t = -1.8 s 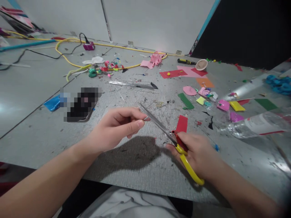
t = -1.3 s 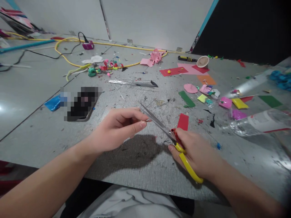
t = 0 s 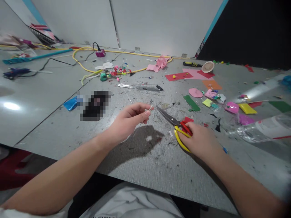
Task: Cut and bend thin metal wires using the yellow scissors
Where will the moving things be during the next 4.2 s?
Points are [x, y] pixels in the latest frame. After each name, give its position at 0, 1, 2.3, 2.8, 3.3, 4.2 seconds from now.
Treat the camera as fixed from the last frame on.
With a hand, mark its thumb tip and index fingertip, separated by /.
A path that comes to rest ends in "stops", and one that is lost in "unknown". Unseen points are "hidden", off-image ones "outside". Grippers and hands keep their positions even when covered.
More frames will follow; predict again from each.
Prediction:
yellow and red handled scissors: [176, 124] [174, 128] [170, 143] stops
thin metal wire: [151, 109] [153, 115] [153, 118] [152, 119] [151, 117] [151, 122]
short thin metal wire piece: hidden hidden hidden hidden [155, 109] [152, 120]
left hand: [151, 114]/[152, 110] [153, 120]/[151, 122] [151, 120]/[150, 122] [152, 122]/[150, 123] [151, 121]/[150, 121] [153, 126]/[149, 127]
right hand: [178, 131]/[186, 134] [180, 123]/[185, 124] [151, 93]/[149, 92] [151, 93]/[149, 93] [156, 110]/[158, 110] [153, 122]/[153, 121]

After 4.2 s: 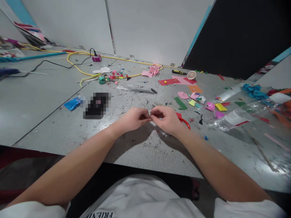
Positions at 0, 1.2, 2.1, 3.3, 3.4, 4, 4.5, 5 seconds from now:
yellow and red handled scissors: [179, 119] [179, 119] [172, 121] [175, 112] [175, 115] [178, 117] [178, 121] [177, 122]
thin metal wire: [150, 117] [145, 117] [153, 114] [149, 109] [150, 110] stops
left hand: [151, 120]/[148, 122] [144, 118]/[144, 116] [154, 116]/[153, 117] [151, 111]/[151, 103] [151, 112]/[152, 105] [149, 113]/[153, 109] [151, 113]/[153, 111] [151, 114]/[152, 116]
right hand: [152, 117]/[151, 116] [150, 118]/[151, 119] [174, 122]/[177, 119] [168, 116]/[167, 109] [165, 120]/[167, 112] [172, 125]/[174, 116] [171, 129]/[172, 121] [171, 127]/[177, 126]

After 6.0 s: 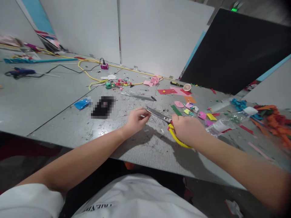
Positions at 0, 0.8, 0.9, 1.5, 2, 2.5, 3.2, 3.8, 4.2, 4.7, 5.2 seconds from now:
yellow and red handled scissors: [169, 122] [170, 123] [169, 123] [167, 122] [167, 121] [166, 121] [164, 120] [177, 123] [176, 126] stops
thin metal wire: [150, 114] [151, 115] [152, 116] [152, 116] [153, 116] [152, 116] [151, 117] [153, 116] [148, 109] [142, 105] [142, 106]
left hand: [150, 115]/[150, 119] [152, 116]/[153, 119] [153, 117]/[153, 120] [151, 117]/[153, 118] [152, 117]/[153, 119] [151, 118]/[152, 119] [151, 118]/[152, 120] [152, 118]/[153, 120] [148, 111]/[149, 111] [143, 106]/[143, 105] [143, 107]/[142, 107]
right hand: [173, 126]/[176, 124] [168, 126]/[175, 123] [167, 127]/[173, 123] [163, 128]/[167, 120] [162, 125]/[168, 120] [164, 125]/[170, 123] [171, 123]/[171, 121] [177, 126]/[183, 127] [170, 118]/[171, 117] [154, 104]/[152, 105] [157, 106]/[155, 106]

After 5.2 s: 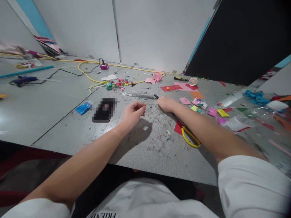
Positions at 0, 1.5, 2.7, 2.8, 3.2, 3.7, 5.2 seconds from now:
thin metal wire: [145, 107] [146, 108] [155, 119] [155, 119] [155, 121] stops
short thin metal wire piece: hidden [163, 95] [154, 123] [154, 123] [154, 125] [152, 126] [154, 118]
left hand: [146, 108]/[146, 108] [147, 109]/[147, 109] [155, 118]/[156, 117] [156, 119]/[156, 118] [154, 122]/[154, 121] [152, 124]/[152, 123] [153, 127]/[154, 127]
right hand: [161, 105]/[159, 105] [164, 104]/[166, 102] [153, 126]/[150, 126] [153, 126]/[149, 127] [154, 128]/[151, 129] [152, 129]/[151, 131] [155, 118]/[155, 118]

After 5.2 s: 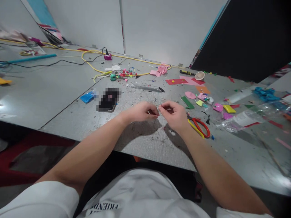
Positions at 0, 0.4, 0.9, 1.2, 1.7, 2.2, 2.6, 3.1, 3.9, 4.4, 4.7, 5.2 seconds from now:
thin metal wire: [158, 114] [158, 114] [158, 114] [158, 114] [157, 114] [157, 114] [157, 114] [157, 115] [157, 116] [157, 115] [155, 113] [154, 104]
short thin metal wire piece: [158, 109] [158, 109] [158, 108] [158, 108] [158, 109] [158, 108] [158, 108] [158, 108] [159, 108] [160, 107] [160, 107] [164, 106]
left hand: [157, 118]/[158, 118] [157, 119]/[157, 118] [157, 118]/[158, 118] [157, 118]/[158, 118] [157, 119]/[157, 118] [157, 118]/[157, 119] [157, 119]/[157, 119] [156, 120]/[157, 121] [156, 119]/[156, 120] [155, 119]/[156, 119] [154, 116]/[155, 116] [152, 105]/[152, 105]
right hand: [160, 108]/[160, 109] [160, 109]/[162, 104] [161, 108]/[161, 105] [161, 108]/[161, 105] [161, 109]/[161, 105] [159, 108]/[159, 105] [159, 109]/[159, 108] [159, 109]/[158, 108] [160, 108]/[160, 108] [161, 108]/[161, 109] [161, 108]/[161, 111] [165, 106]/[165, 108]

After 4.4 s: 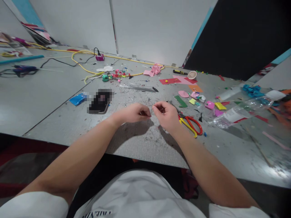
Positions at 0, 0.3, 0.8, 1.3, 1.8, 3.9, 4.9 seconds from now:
thin metal wire: [150, 115] [148, 114] [147, 104] [148, 107] [150, 109] [150, 111] [152, 110]
left hand: [149, 120]/[149, 119] [147, 116]/[148, 116] [145, 105]/[145, 105] [138, 100]/[136, 97] [153, 112]/[151, 114] stops

